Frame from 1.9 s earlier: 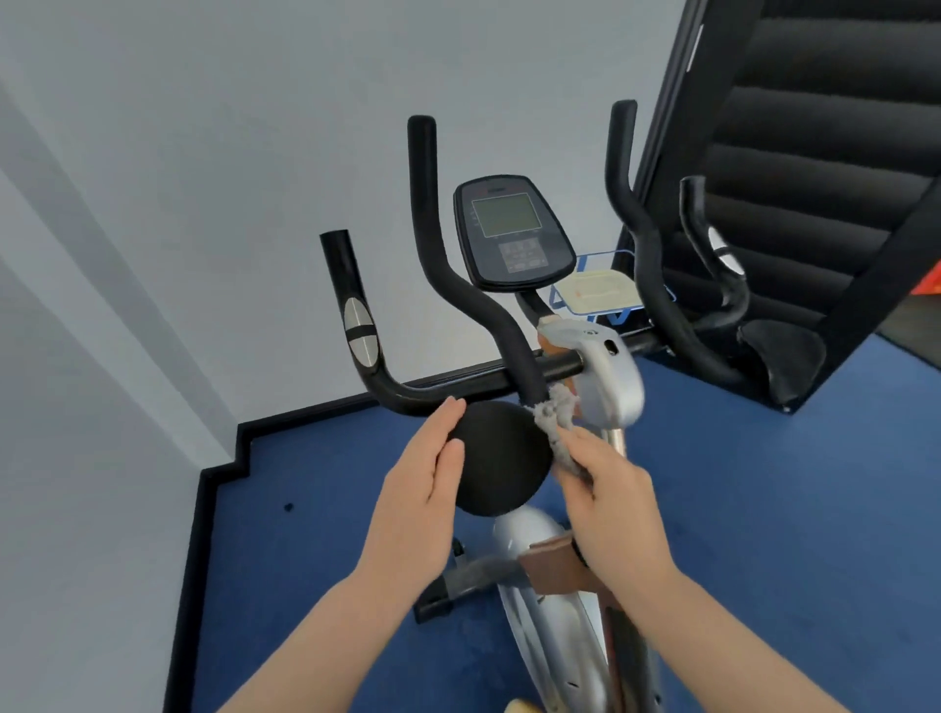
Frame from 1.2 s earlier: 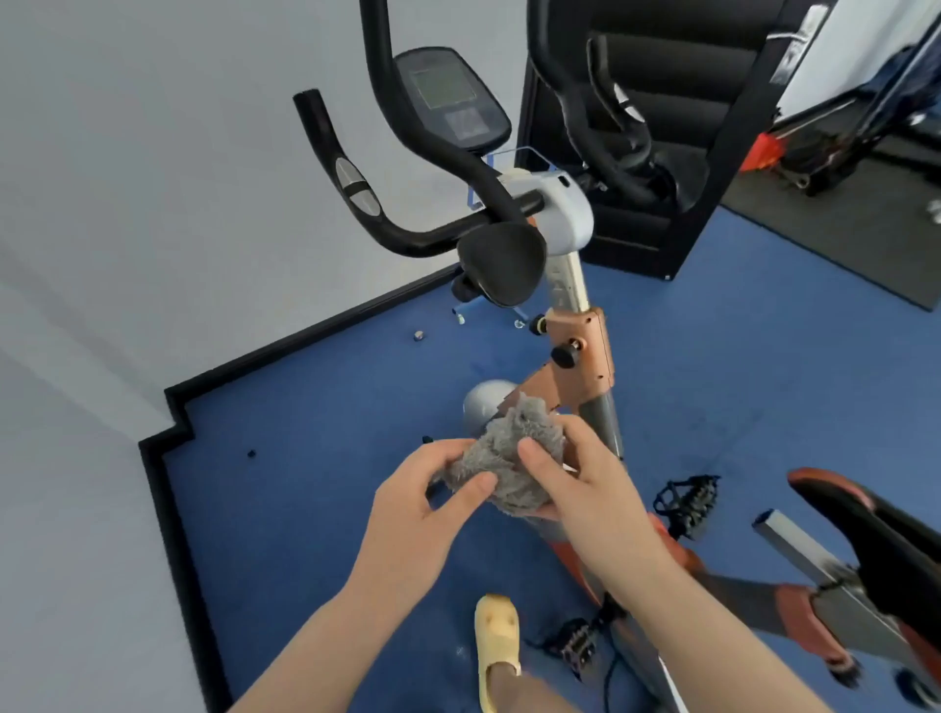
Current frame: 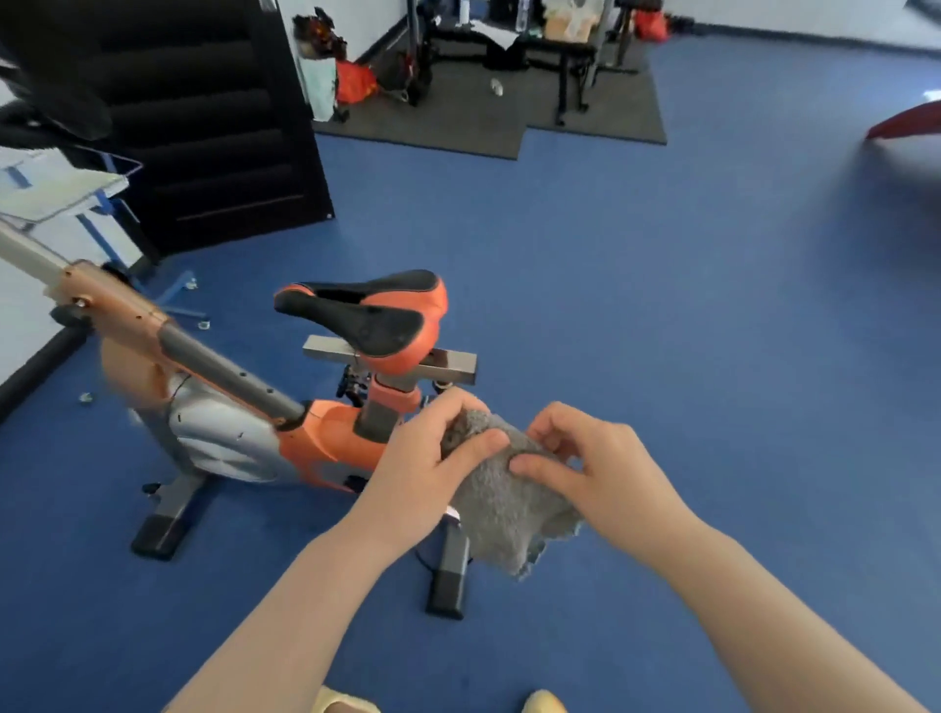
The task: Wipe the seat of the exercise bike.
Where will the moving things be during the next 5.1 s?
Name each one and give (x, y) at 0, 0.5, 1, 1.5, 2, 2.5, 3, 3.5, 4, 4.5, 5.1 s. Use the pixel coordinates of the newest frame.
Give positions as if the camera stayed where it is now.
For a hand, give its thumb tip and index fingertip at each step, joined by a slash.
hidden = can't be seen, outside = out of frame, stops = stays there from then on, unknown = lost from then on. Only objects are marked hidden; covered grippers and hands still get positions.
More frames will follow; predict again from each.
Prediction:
gray cleaning cloth: (506, 494) (705, 463) (696, 300) (675, 264) (697, 177) (649, 152) (571, 105) (504, 87) (434, 116) (333, 127) (203, 105)
left hand: (506, 435)/(494, 435) (704, 389)/(703, 392) (700, 261)/(695, 250) (673, 238)/(664, 252) (712, 175)/(707, 175) (638, 151)/(620, 127) (555, 102)/(555, 102) (492, 73)/(487, 81) (428, 136)/(423, 134) (334, 137)/(329, 139) (195, 121)/(190, 123)
right hand: (506, 463)/(530, 456) (731, 428)/(751, 417) (718, 311)/(731, 318) (696, 246)/(694, 250) (709, 161)/(693, 176) (642, 145)/(647, 138) (575, 100)/(580, 91) (497, 84)/(501, 81) (427, 109)/(427, 112) (330, 115)/(330, 123) (193, 99)/(195, 99)

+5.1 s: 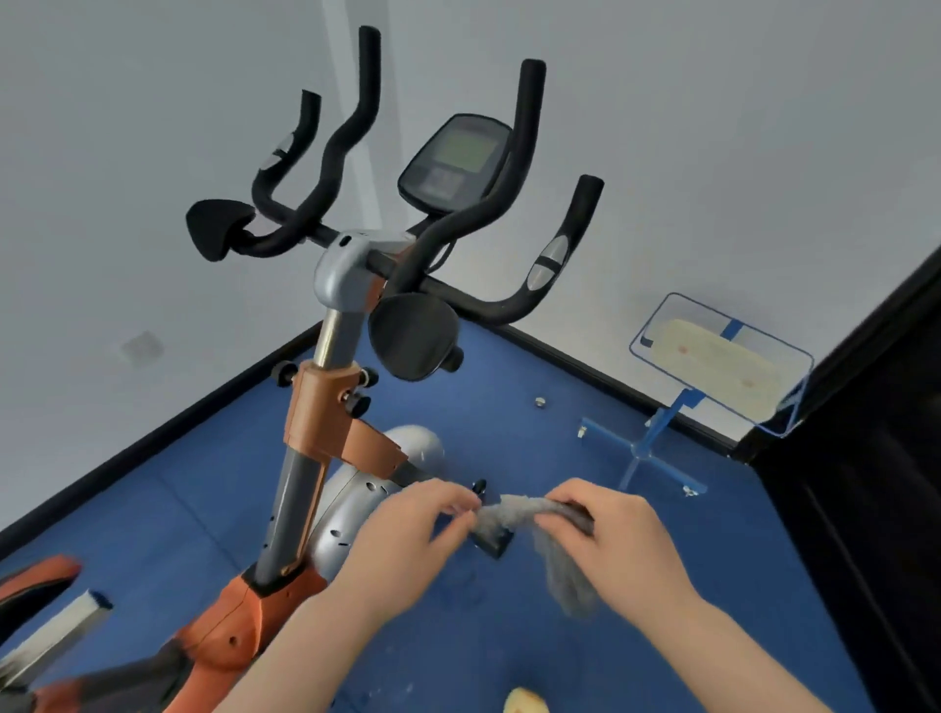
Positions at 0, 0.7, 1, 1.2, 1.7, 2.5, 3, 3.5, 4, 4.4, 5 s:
gray cleaning cloth: (538, 532) (408, 334) (422, 323) (429, 338) (427, 324) (431, 328) (434, 334) (439, 324) (442, 332) (435, 322) (424, 324)
left hand: (472, 510)/(483, 501) (349, 349)/(362, 334) (388, 288)/(400, 278) (391, 291)/(417, 288) (384, 293)/(407, 281) (385, 296)/(410, 281) (388, 299)/(413, 285) (392, 305)/(417, 290) (394, 302)/(417, 285) (391, 303)/(414, 281) (377, 301)/(393, 325)
right hand: (542, 513)/(546, 517) (412, 319)/(412, 315) (405, 332)/(437, 286) (439, 319)/(434, 290) (428, 327)/(435, 289) (434, 335)/(455, 300) (442, 327)/(459, 297) (444, 322)/(469, 298) (441, 327)/(463, 324) (430, 304)/(455, 309) (419, 310)/(433, 307)

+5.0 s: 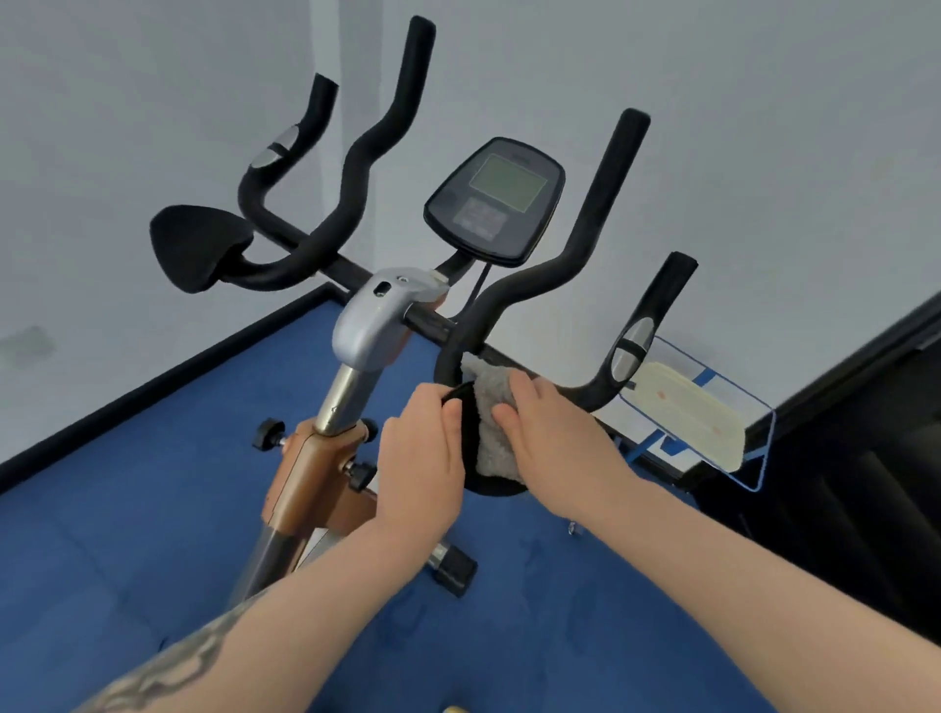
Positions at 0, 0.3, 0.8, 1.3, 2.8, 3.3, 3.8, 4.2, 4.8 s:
gray cleaning cloth: (494, 416) (485, 429) (475, 433) (498, 430) (474, 409) (469, 441) (496, 385) (494, 418) (498, 453)
left hand: (450, 393)/(455, 414) (453, 417)/(452, 446) (446, 431)/(452, 432) (461, 395)/(489, 368) (441, 414)/(465, 391) (415, 407)/(455, 412) (460, 392)/(492, 359) (453, 421)/(490, 374) (455, 417)/(489, 374)
right hand: (494, 402)/(501, 391) (480, 378)/(457, 383) (441, 375)/(460, 394) (522, 404)/(521, 409) (472, 415)/(478, 387) (483, 434)/(497, 398) (448, 441)/(475, 383) (488, 484)/(493, 415) (519, 485)/(518, 429)

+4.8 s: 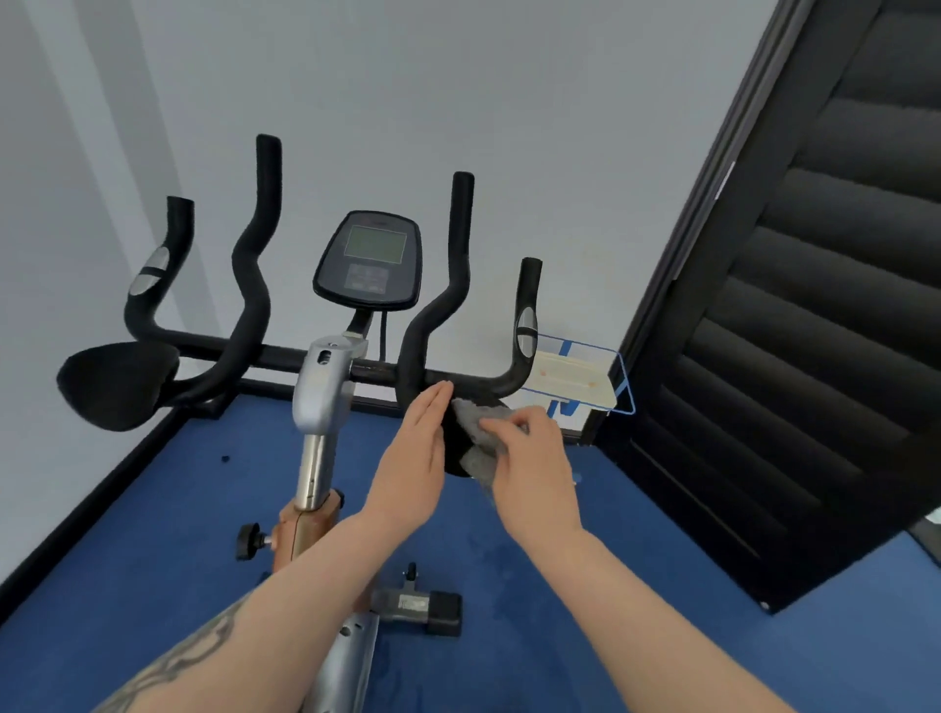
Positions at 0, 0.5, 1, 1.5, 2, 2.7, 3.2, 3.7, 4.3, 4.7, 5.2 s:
gray cleaning cloth: (479, 437) (466, 412) (471, 434) (460, 448) (480, 444) (452, 408) (506, 421) (537, 397) (498, 362) (496, 350) (512, 349)
left hand: (434, 428)/(445, 385) (434, 427)/(438, 385) (434, 431)/(437, 385) (422, 468)/(430, 429) (428, 460)/(436, 428) (442, 444)/(403, 451) (435, 423)/(439, 399) (432, 427)/(434, 401) (487, 392)/(433, 373) (485, 393)/(443, 376) (489, 390)/(465, 360)
right hand: (505, 451)/(486, 413) (481, 420)/(463, 392) (482, 437)/(462, 429) (472, 438)/(444, 449) (486, 429)/(477, 449) (407, 406)/(433, 422) (507, 398)/(492, 386) (538, 373)/(532, 356) (514, 377)/(489, 363) (514, 362)/(499, 353) (528, 363)/(513, 346)

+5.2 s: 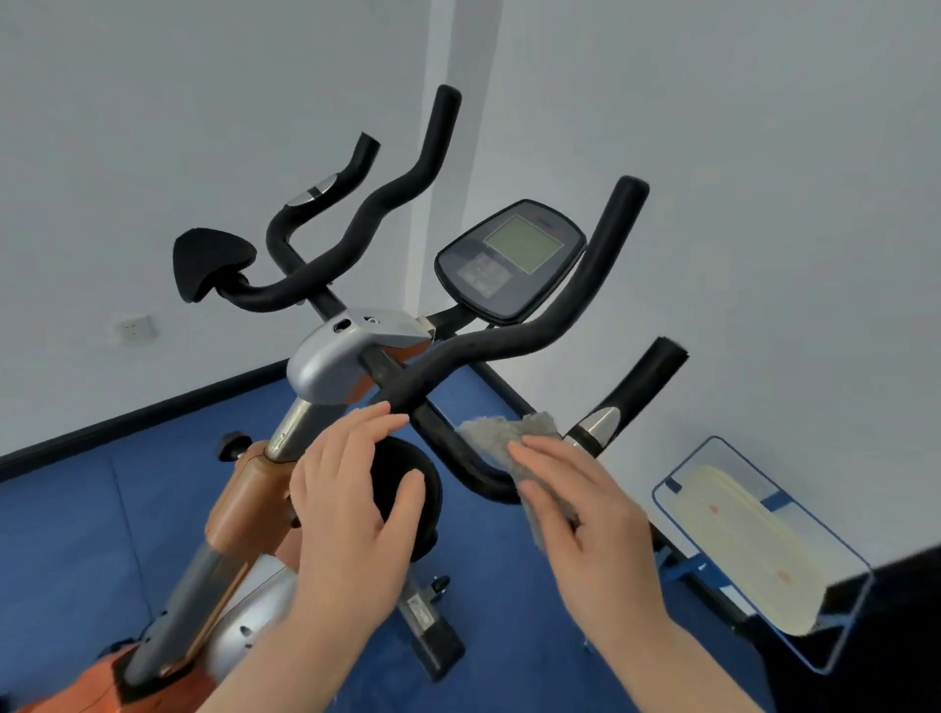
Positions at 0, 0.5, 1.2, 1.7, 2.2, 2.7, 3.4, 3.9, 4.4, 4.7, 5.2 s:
gray cleaning cloth: (510, 445) (628, 513) (676, 382) (642, 396) (650, 388) (637, 373) (578, 474) (502, 489) (478, 490) (464, 479) (418, 417)
left hand: (414, 474)/(413, 416) (633, 483)/(625, 454) (664, 364)/(615, 317) (606, 378)/(593, 348) (595, 378)/(604, 376) (590, 389)/(612, 378) (503, 466)/(513, 447) (390, 457)/(421, 444) (384, 459)/(415, 463) stops
right hand: (524, 480)/(510, 442) (632, 463)/(607, 447) (683, 344)/(707, 310) (635, 340)/(629, 357) (636, 344)/(632, 351) (649, 342)/(634, 320) (579, 422)/(567, 421) (499, 442)/(508, 465) (501, 519)/(473, 446) (463, 499)/(434, 436) (420, 440)/(412, 390)

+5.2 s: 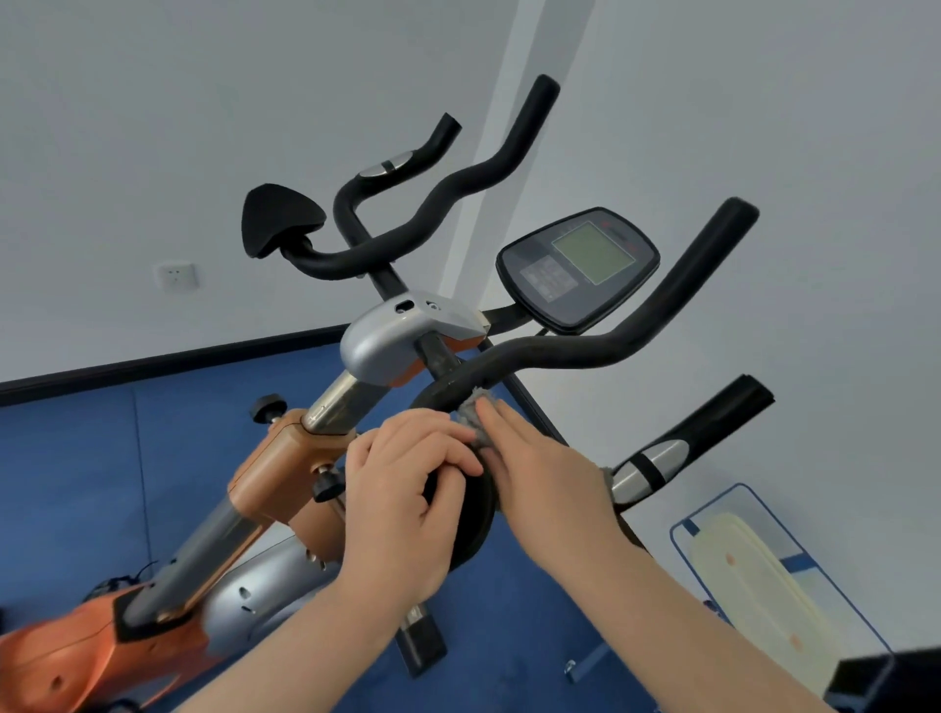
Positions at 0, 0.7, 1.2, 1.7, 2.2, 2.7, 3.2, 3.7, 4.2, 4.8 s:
gray cleaning cloth: (476, 416) (624, 476) (620, 486) (717, 396) (712, 419) (725, 397) (628, 477) (556, 486) (493, 448) (508, 478)
left hand: (447, 457)/(475, 470) (491, 457)/(524, 474) (624, 435)/(645, 434) (648, 410)/(676, 415) (641, 417)/(676, 434) (611, 403)/(651, 410) (614, 414)/(633, 398) (419, 437)/(427, 413) (411, 420)/(418, 419) (424, 422)/(442, 423)
right hand: (476, 440)/(472, 387) (652, 443)/(639, 430) (643, 462)/(628, 435) (743, 405)/(765, 364) (733, 412)/(740, 389) (724, 394)/(771, 370) (635, 484)/(616, 425) (539, 532)/(574, 490) (490, 455)/(508, 434) (496, 402)/(491, 386)

